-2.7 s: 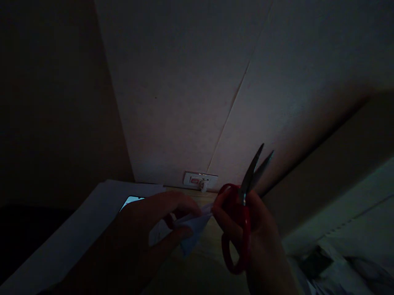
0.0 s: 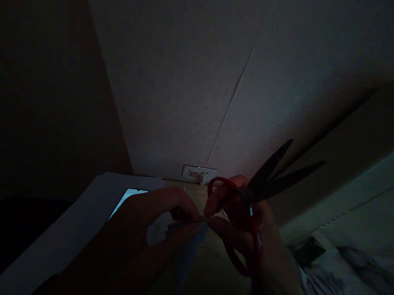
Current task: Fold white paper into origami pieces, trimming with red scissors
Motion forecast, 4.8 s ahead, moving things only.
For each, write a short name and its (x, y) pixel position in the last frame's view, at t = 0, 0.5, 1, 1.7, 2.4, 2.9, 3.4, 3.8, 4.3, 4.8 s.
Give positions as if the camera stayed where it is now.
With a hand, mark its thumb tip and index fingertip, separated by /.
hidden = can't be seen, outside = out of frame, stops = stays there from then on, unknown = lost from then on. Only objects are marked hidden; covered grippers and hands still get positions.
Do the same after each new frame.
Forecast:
red-handled scissors: (246, 203) (235, 203) (245, 197) (276, 198) (225, 235) (206, 249) (200, 251) (197, 254) (196, 253) (201, 255)
folded white paper triangle: (188, 248) (183, 251) (190, 239) (212, 222) (198, 200) (187, 219) (182, 222) (181, 221) (181, 223) (180, 220)
left hand: (197, 219)/(193, 234) (199, 212)/(196, 229) (201, 211)/(204, 198) (208, 224)/(201, 222) (197, 207)/(190, 208) (198, 223)/(192, 226) (189, 219)/(185, 225) (185, 221)/(185, 226) (184, 221)/(186, 222) (186, 223)/(183, 227)
right hand: (202, 220)/(220, 200) (201, 214)/(216, 200) (209, 199)/(220, 194) (244, 196)/(239, 199) unknown

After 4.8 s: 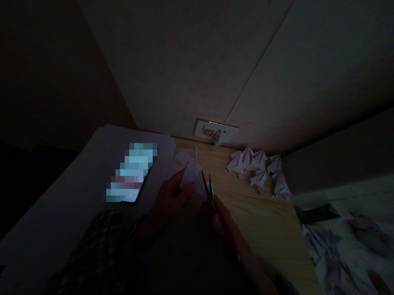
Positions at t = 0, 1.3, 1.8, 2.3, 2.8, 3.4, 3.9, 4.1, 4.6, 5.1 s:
red-handled scissors: (215, 213) (220, 219) (219, 219) (216, 216) (217, 217) (216, 216) (226, 209) (230, 199) (216, 191) (214, 194)
folded white paper triangle: (191, 179) (192, 179) (192, 179) (190, 177) (193, 182) (193, 182) (191, 179) (194, 182) (195, 190) (195, 194)
left hand: (198, 183)/(195, 185) (199, 185)/(193, 189) (198, 184)/(191, 190) (198, 183)/(192, 188) (200, 188)/(192, 193) (200, 187)/(192, 193) (200, 185)/(192, 191) (204, 186)/(194, 188) (203, 198)/(200, 195) (201, 200)/(198, 198)
right hand: (209, 213)/(205, 215) (214, 219)/(210, 224) (207, 218)/(215, 225) (204, 217)/(214, 222) (204, 218)/(213, 222) (200, 217)/(215, 224) (211, 206)/(222, 218) (217, 199)/(229, 206) (217, 200)/(216, 190) (214, 202)/(211, 192)

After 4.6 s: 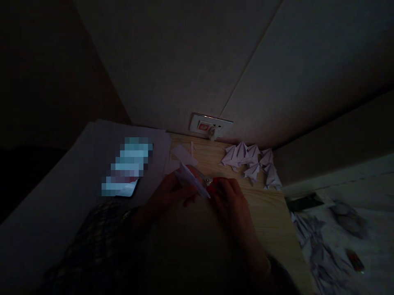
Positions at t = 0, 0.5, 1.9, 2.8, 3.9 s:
folded white paper triangle: (192, 180) (192, 184) (201, 189) (254, 180) (263, 199)
left hand: (199, 187)/(196, 186) (198, 190)/(195, 189) (209, 203)/(208, 195) (107, 199)/(105, 190) (26, 199)/(36, 193)
right hand: (213, 192)/(211, 183) (210, 194)/(207, 185) (204, 197)/(203, 194) (252, 181)/(247, 176) (133, 210)/(137, 179)

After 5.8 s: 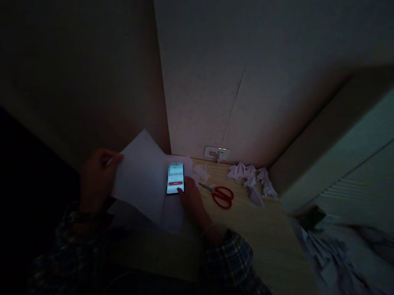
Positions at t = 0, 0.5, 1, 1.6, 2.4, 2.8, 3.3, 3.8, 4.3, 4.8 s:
white paper sheet: (143, 176) (124, 167) (201, 174) (221, 197) (220, 203) (221, 186) (217, 189) (211, 205) (214, 216) (216, 217)
left hand: (122, 156)/(119, 159) (93, 157)/(83, 159) (179, 165)/(174, 169) (184, 189)/(173, 167) (181, 180)/(173, 163) (201, 177)/(201, 177) (196, 178)/(195, 179) (194, 177)/(194, 179) (200, 185)/(203, 187) (209, 204)/(213, 194)
right hand: (179, 188)/(182, 177) (180, 179)/(182, 172) unknown

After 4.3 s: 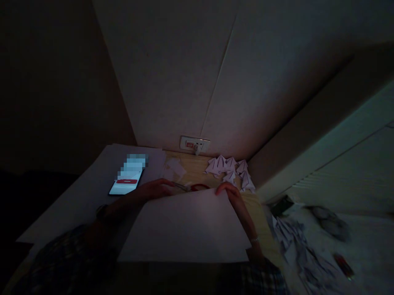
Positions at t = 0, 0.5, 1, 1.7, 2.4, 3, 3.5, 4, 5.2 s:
white paper sheet: (188, 224) (189, 227) (185, 190) (185, 192) (184, 196) (181, 199) (188, 199) (184, 202) (176, 242)
left hand: (170, 188)/(175, 189) (179, 214)/(187, 198) (178, 188)/(175, 179) (179, 191)/(176, 181) (177, 190)/(175, 187) (173, 186)/(172, 185) (173, 184)/(164, 191) (172, 184)/(168, 184) unknown

